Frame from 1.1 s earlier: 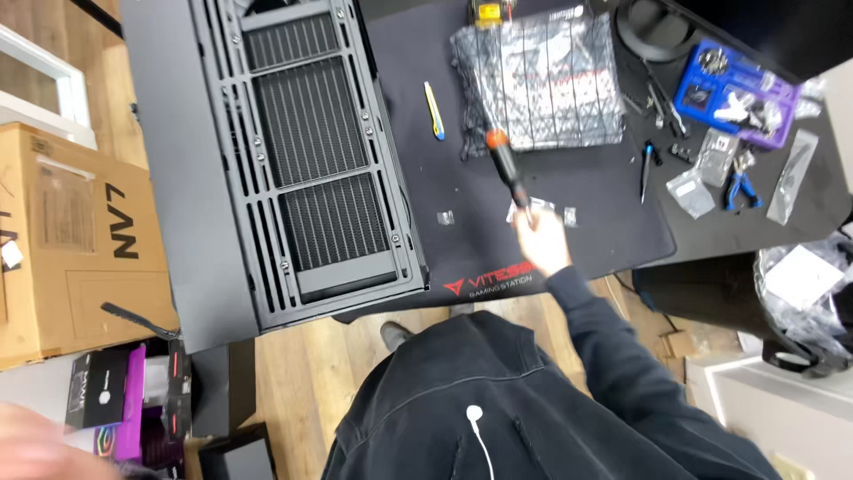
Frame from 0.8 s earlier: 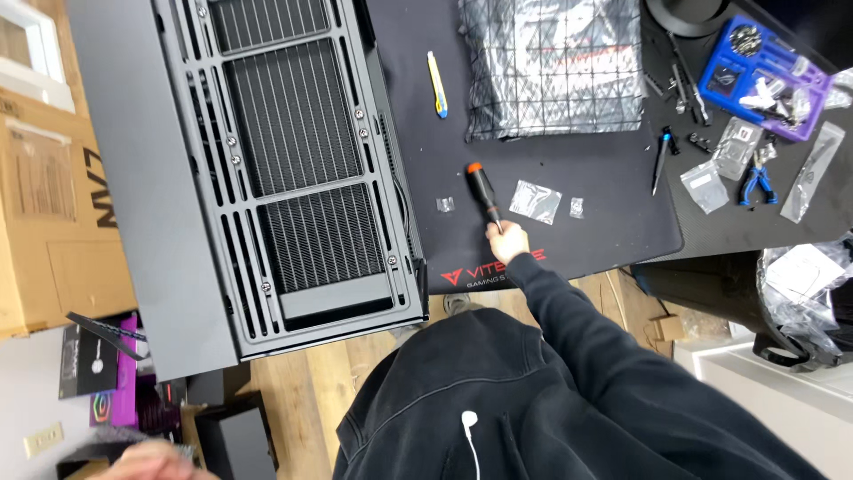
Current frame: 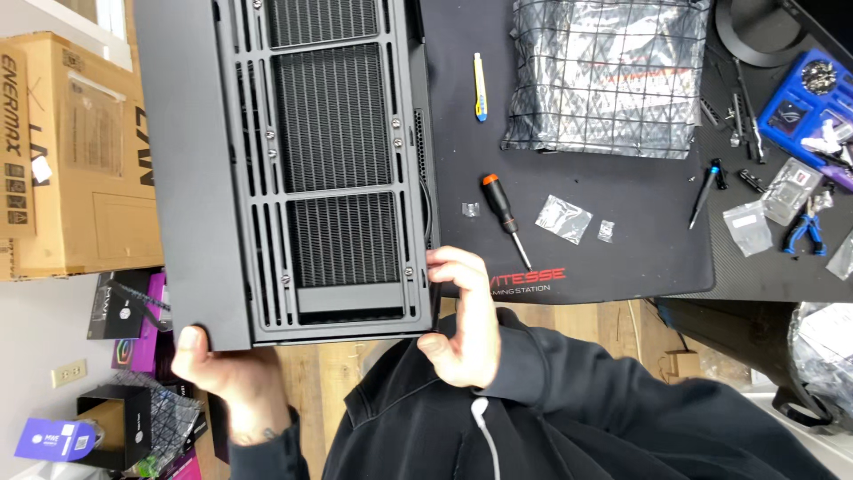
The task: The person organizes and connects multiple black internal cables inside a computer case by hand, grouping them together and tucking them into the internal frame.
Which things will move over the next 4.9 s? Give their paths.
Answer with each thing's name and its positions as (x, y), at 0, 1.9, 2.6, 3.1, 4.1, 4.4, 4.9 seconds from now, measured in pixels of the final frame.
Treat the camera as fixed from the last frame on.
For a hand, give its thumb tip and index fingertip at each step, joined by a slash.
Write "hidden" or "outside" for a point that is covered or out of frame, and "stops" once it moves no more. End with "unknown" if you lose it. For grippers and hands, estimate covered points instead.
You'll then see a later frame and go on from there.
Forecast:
black computer case: (287, 167) hidden (304, 186) stops
thin black cable with pin connector: hidden hidden hidden (281, 202) (344, 194) (318, 203) (306, 229)
thin black cable with socket connector: hidden hidden hidden (392, 241) (348, 279) (370, 289) (330, 270)
left hand: (196, 336)/(200, 281) (203, 293)/(222, 298) (299, 227)/(309, 210) (260, 215)/(273, 189) (357, 188)/(352, 182) (328, 211)/(332, 214) (317, 245)/(323, 246)

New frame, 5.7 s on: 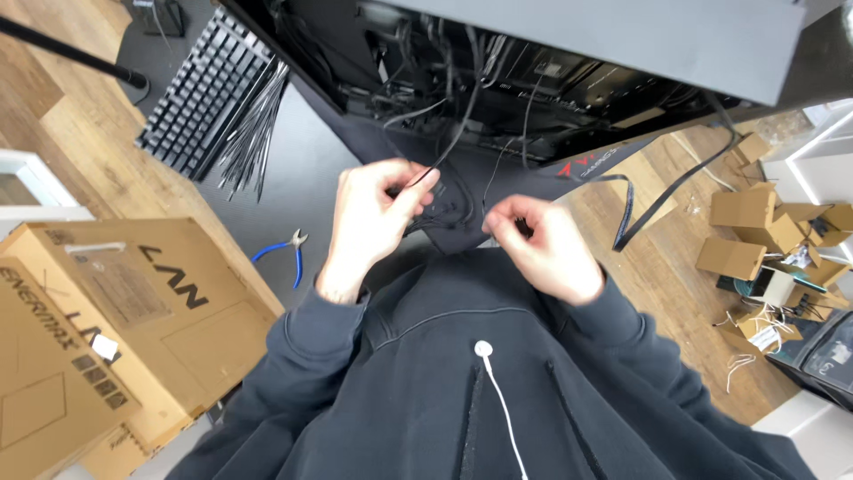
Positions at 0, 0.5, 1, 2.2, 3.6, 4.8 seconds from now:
thin black cable with pin connector: (429, 171) (405, 155) (414, 159) (475, 182) (470, 181) (431, 180)
thin black cable with socket connector: (486, 213) (470, 196) (511, 189) (503, 217) (489, 215) (502, 201)
left hand: (425, 169)/(428, 183) (404, 148)/(405, 156) (418, 159)/(420, 162) (493, 190)/(493, 202) (484, 193)/(485, 206) (422, 196)/(439, 199)
right hand: (492, 216)/(488, 227) (454, 207)/(449, 192) (512, 197)/(500, 177) (497, 220)/(488, 242) (483, 223)/(487, 217) (492, 212)/(498, 208)

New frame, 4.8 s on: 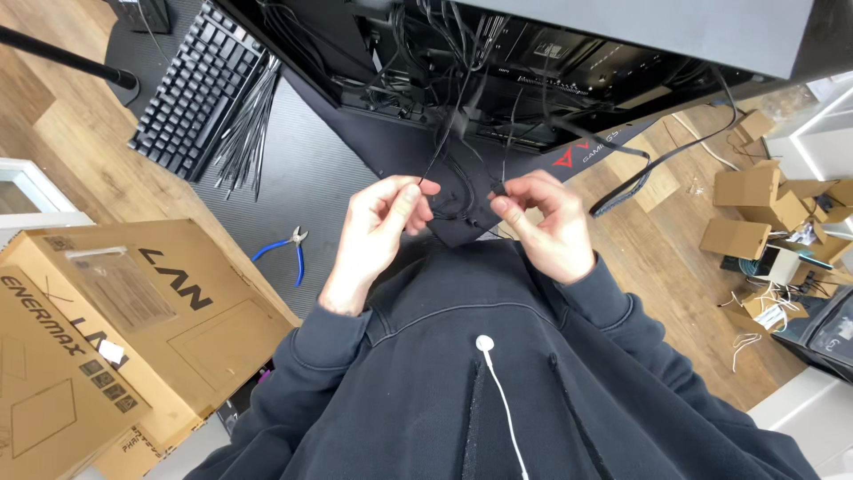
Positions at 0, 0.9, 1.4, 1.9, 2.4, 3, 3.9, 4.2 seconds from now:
thin black cable with pin connector: (429, 171) (461, 143) (461, 143) hidden hidden hidden hidden hidden
thin black cable with socket connector: (503, 189) (515, 157) (501, 151) (492, 147) (492, 182) (438, 223) (434, 193) (433, 195)
black splitter cable: (453, 207) (453, 207) (416, 201) (424, 200) (408, 203) (415, 209) (363, 223) (363, 214)
left hand: (420, 187)/(438, 190) (494, 249)/(492, 234) (430, 231)/(432, 254) (443, 237)/(435, 244) (390, 211)/(402, 227) (403, 210)/(390, 191) (395, 222)/(396, 202) (396, 217)/(398, 197)
right hand: (493, 200)/(499, 197) (502, 171)/(500, 166) (492, 213)/(479, 234) (480, 195)/(469, 193) (490, 189)/(502, 192) (441, 229)/(439, 220) (436, 181)/(422, 178) (439, 177)/(426, 174)

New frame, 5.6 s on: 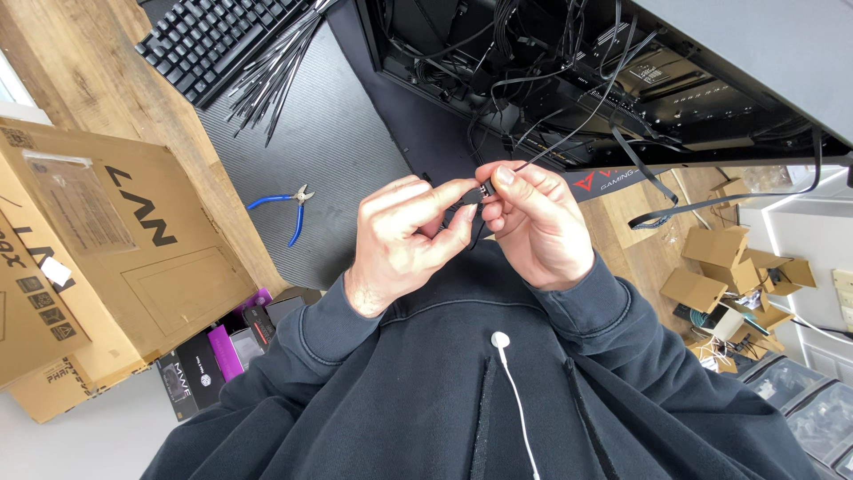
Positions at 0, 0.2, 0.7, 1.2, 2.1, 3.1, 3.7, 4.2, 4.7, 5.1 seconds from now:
bundle of black cables: (560, 60) (560, 60) (560, 60) (560, 60) (575, 71) (555, 109) (567, 99) (589, 87) (585, 81) (564, 69)
flat black cable: (713, 200) (713, 200) (713, 200) (713, 200) (713, 200) (638, 122) hidden hidden hidden hidden
left hand: (470, 205)/(476, 184) (469, 205)/(474, 185) (467, 202)/(470, 183) (465, 196)/(467, 172) (573, 91)/(577, 92) (565, 153)/(560, 131) (537, 169)/(511, 190) (550, 189)/(542, 142) (640, 59)/(597, 66) (625, 34)/(561, 59)
right hand: (500, 173)/(482, 167) (499, 172)/(481, 166) (494, 173)/(481, 167) (486, 177)/(482, 165) (512, 239)/(519, 220) (491, 192)/(496, 179) (577, 56)/(597, 34) (589, 38)/(573, 101) (554, 77)/(552, 97) (503, 101)/(521, 104)

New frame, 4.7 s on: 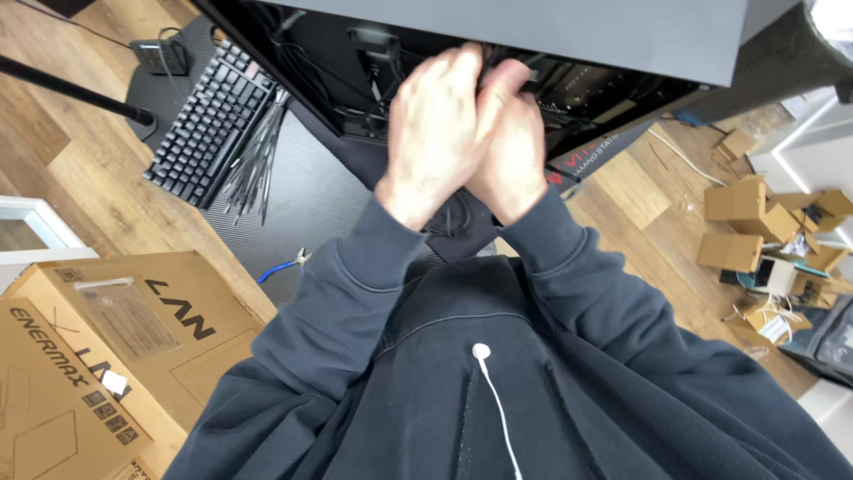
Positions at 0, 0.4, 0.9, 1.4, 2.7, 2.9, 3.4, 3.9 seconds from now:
bundle of black cables: (477, 93) (464, 89) (457, 107) (465, 83) (466, 85) (461, 94) stops
left hand: (499, 65)/(474, 80) (493, 48)/(453, 82) (484, 55)/(495, 78) (486, 54)/(462, 84) (465, 86)/(462, 103) (469, 105)/(471, 126) (458, 95)/(464, 127) (459, 112)/(465, 123)
right hand: (458, 98)/(464, 114) (427, 129)/(445, 127) (428, 158)/(425, 177) (446, 190)/(437, 156) (455, 54)/(476, 100) (455, 57)/(449, 90) (456, 59)/(443, 83) (459, 68)/(448, 96)

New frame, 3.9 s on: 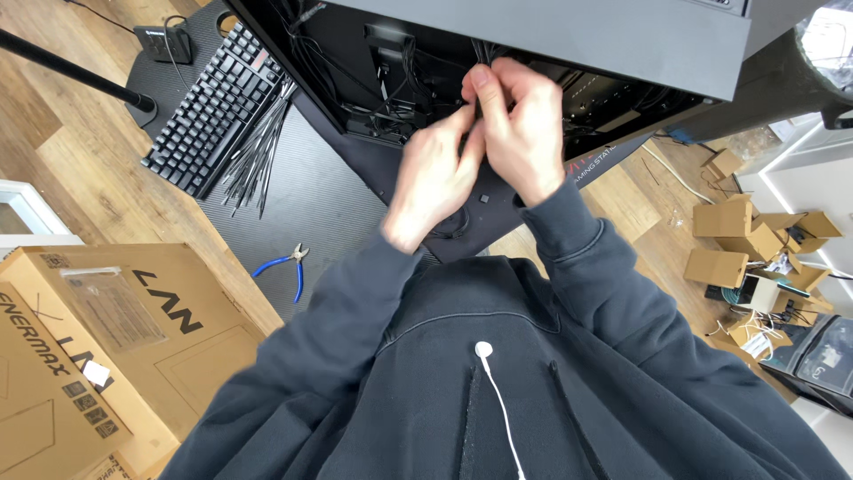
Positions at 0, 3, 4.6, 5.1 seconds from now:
black computer case: (493, 73) hidden hidden (334, 194)
bundle of black cables: (478, 100) (498, 169) hidden hidden
right hand: (476, 73)/(463, 100) (733, 288)/(722, 288) outside (755, 15)/(743, 24)

